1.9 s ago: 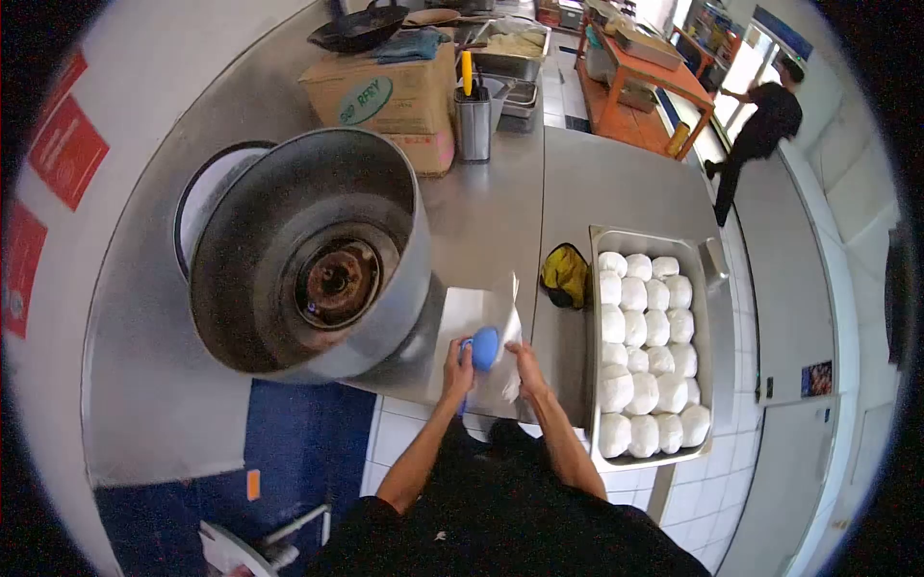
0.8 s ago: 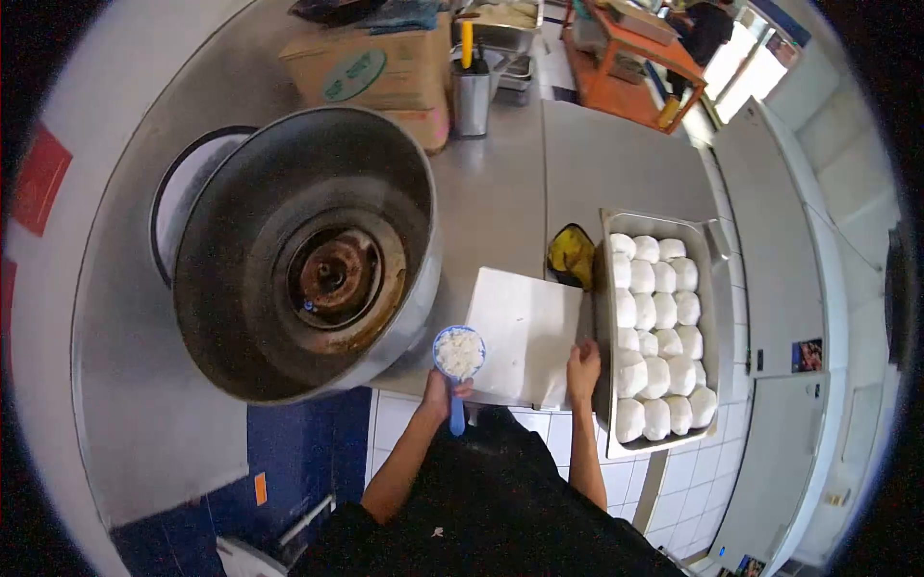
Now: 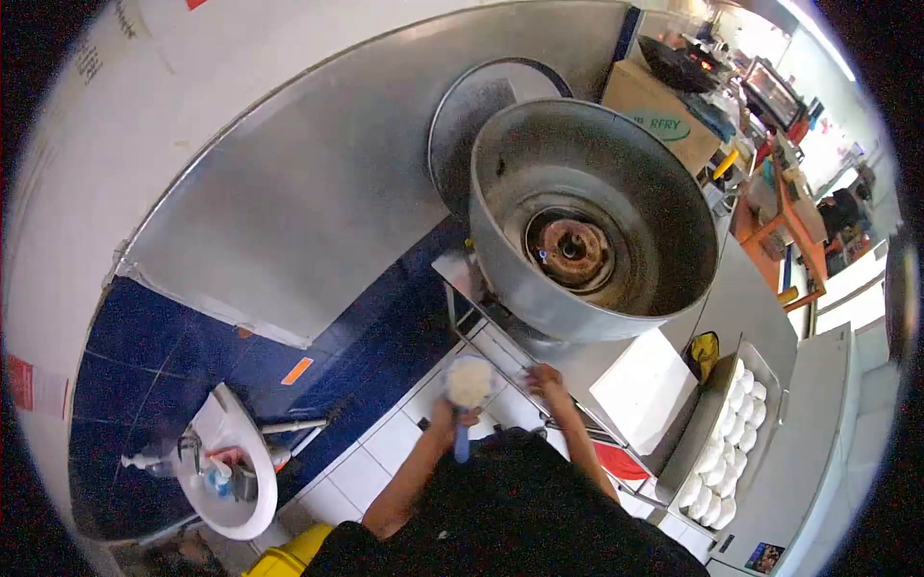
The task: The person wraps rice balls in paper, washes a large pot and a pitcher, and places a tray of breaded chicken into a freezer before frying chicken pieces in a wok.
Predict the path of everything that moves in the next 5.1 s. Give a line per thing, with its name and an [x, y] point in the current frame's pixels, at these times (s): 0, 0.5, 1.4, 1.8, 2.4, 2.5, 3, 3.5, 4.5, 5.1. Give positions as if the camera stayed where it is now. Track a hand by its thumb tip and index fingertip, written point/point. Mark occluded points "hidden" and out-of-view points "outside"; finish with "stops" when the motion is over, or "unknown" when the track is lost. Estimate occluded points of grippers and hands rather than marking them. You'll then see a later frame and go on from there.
blue plastic rice scoop: [468, 391] [353, 386] [528, 412] [542, 423] [615, 478] [654, 509] outside [795, 535] [850, 380] [852, 300]
white wrapping paper sheets: [644, 389] [644, 389] [658, 390] [656, 384] [774, 474] [773, 516] outside outside [857, 406] [859, 310]
left hand: [457, 386]/[479, 391] [350, 386]/[365, 390] [517, 412]/[531, 420] [538, 422]/[541, 433] [611, 483]/[609, 493] [647, 515]/[645, 522] [742, 575]/outside [795, 531]/[794, 538] [849, 379]/[851, 381] [851, 298]/[853, 301]
right hand: [543, 367]/[533, 366] [487, 304]/[480, 299] [657, 424]/[668, 434] [661, 410]/[672, 404] [752, 508]/[758, 493] [750, 543]/[758, 532] outside outside [852, 423]/[851, 425] [859, 323]/[858, 324]

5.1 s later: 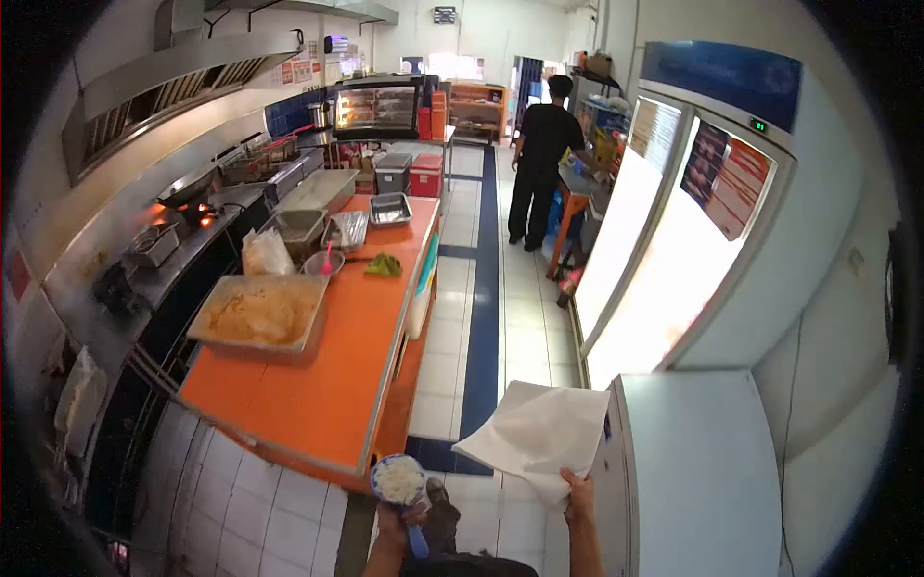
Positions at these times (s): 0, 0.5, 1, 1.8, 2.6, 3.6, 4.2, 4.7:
blue plastic rice scoop: [400, 488] [443, 246] [457, 183] [450, 135] [470, 117] [509, 115] [521, 117] [493, 108]
white wrapping paper sheets: [539, 434] [509, 275] [486, 191] [470, 158] [501, 125] [592, 86] hidden hidden
left hand: [387, 486]/[408, 487] [436, 246]/[447, 249] [452, 184]/[460, 182] [448, 134]/[452, 135] [468, 117]/[470, 117] [508, 116]/[509, 116] [519, 117]/[522, 117] [489, 108]/[491, 107]
right hand: [565, 472]/[573, 461] [524, 286]/[529, 286] [501, 193]/[500, 194] [475, 157]/[475, 158] [504, 125]/[507, 127] [588, 87]/[592, 89] [609, 97]/[612, 98] [534, 91]/[536, 91]

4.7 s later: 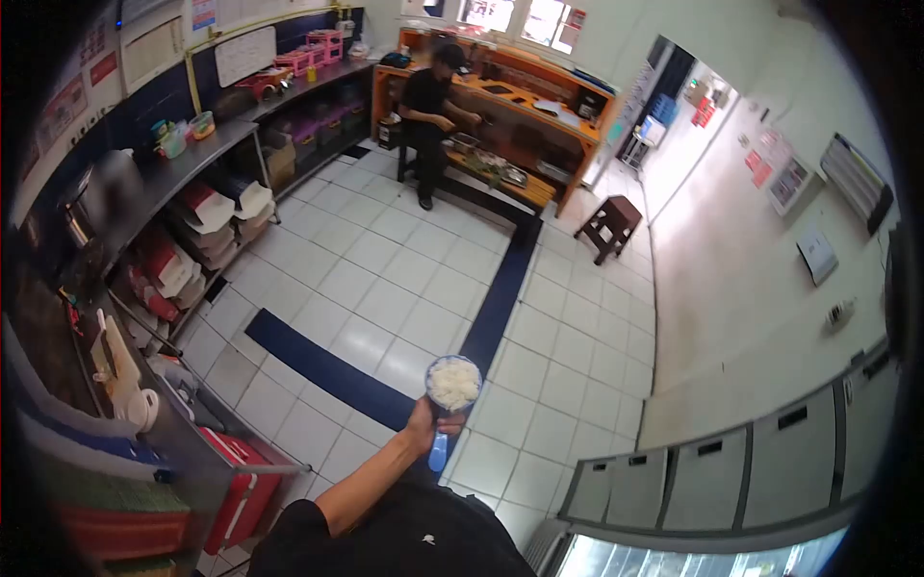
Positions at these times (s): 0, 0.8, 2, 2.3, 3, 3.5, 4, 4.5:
blue plastic rice scoop: [450, 392] [217, 288] [119, 226] [114, 219] [111, 172] [117, 175] [118, 179] [109, 176]
white rice cooker lid: hidden [121, 125] [109, 143] [110, 142] [125, 119] [126, 124] [126, 130] [121, 139]
left hand: [428, 377]/[444, 381] [206, 274]/[211, 268] [115, 211]/[117, 210] [108, 206]/[113, 203] [108, 161]/[108, 162] [115, 160]/[113, 164] [113, 165]/[112, 170] [105, 162]/[106, 164]
right hand: [769, 537]/[778, 524] [286, 203]/[286, 203] [104, 161]/[107, 161] [105, 164]/[113, 163] [129, 122]/[127, 128] [129, 123]/[129, 130] [128, 124]/[127, 133] [121, 129]/[123, 137]

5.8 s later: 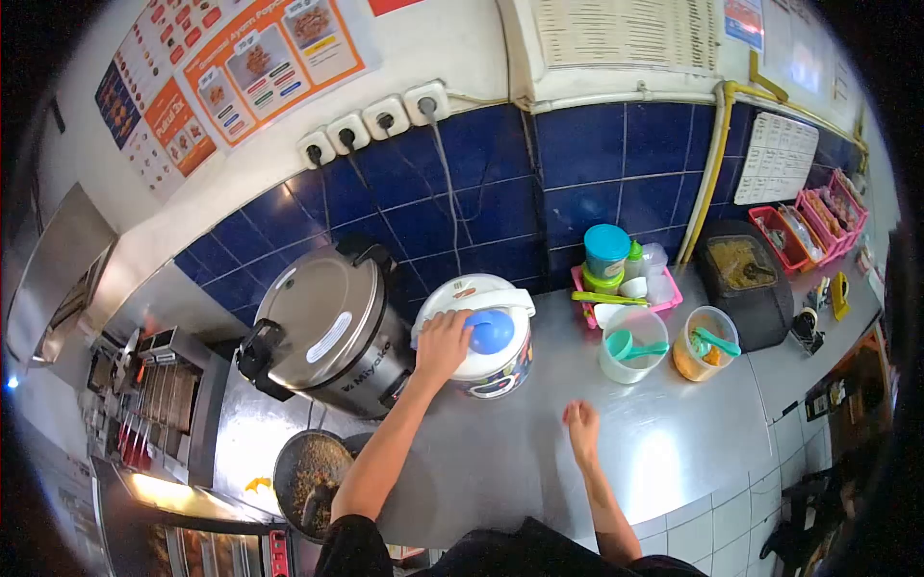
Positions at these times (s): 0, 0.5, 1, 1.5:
blue plastic rice scoop: [485, 330] [465, 327] [465, 327] hidden
left hand: [470, 331]/[470, 316] [446, 398]/[431, 381] outside unknown
right hand: [573, 404]/[568, 416] [547, 470]/[548, 479] [433, 567]/[439, 564] outside

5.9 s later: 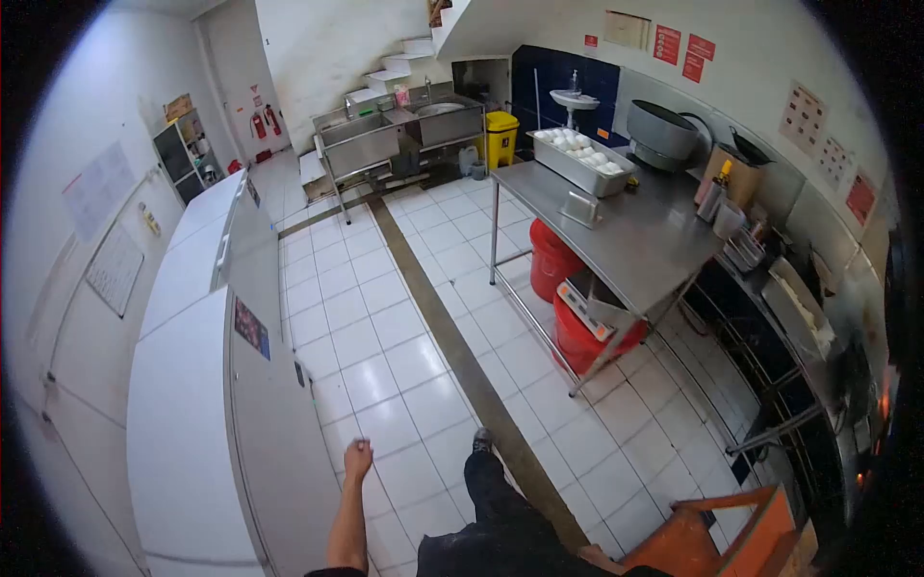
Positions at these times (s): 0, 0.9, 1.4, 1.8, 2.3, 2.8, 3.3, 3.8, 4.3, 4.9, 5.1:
small folded white paper: hidden hidden hidden [586, 95] [586, 95] [585, 92] [586, 93] [531, 82] [462, 99] hidden hidden

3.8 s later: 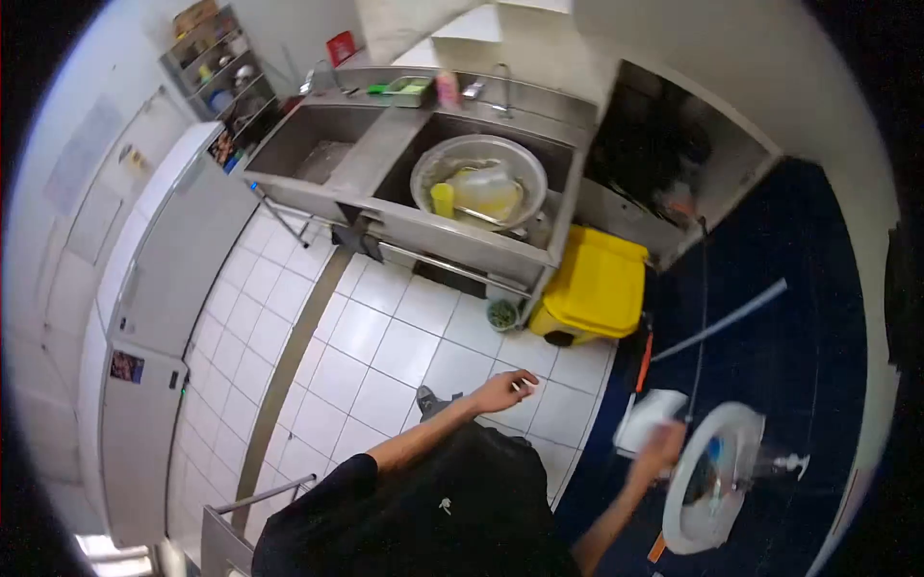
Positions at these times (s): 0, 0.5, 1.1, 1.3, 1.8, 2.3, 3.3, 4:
small folded white paper: [648, 420] [362, 285] hidden hidden hidden [315, 154] hidden hidden
left hand: [529, 391]/[536, 382] [350, 283]/[355, 278] [280, 322]/[283, 328] [289, 272]/[293, 277] [271, 221]/[273, 227] [297, 147]/[301, 154] [166, 157]/[151, 186] [316, 185]/[297, 269]
right hand: [658, 430]/[664, 424] [364, 275]/[365, 272] [441, 281]/[446, 287] [417, 268]/[422, 274] [340, 238]/[348, 245] [318, 156]/[327, 157] [110, 254]/[114, 248] [397, 513]/[427, 515]

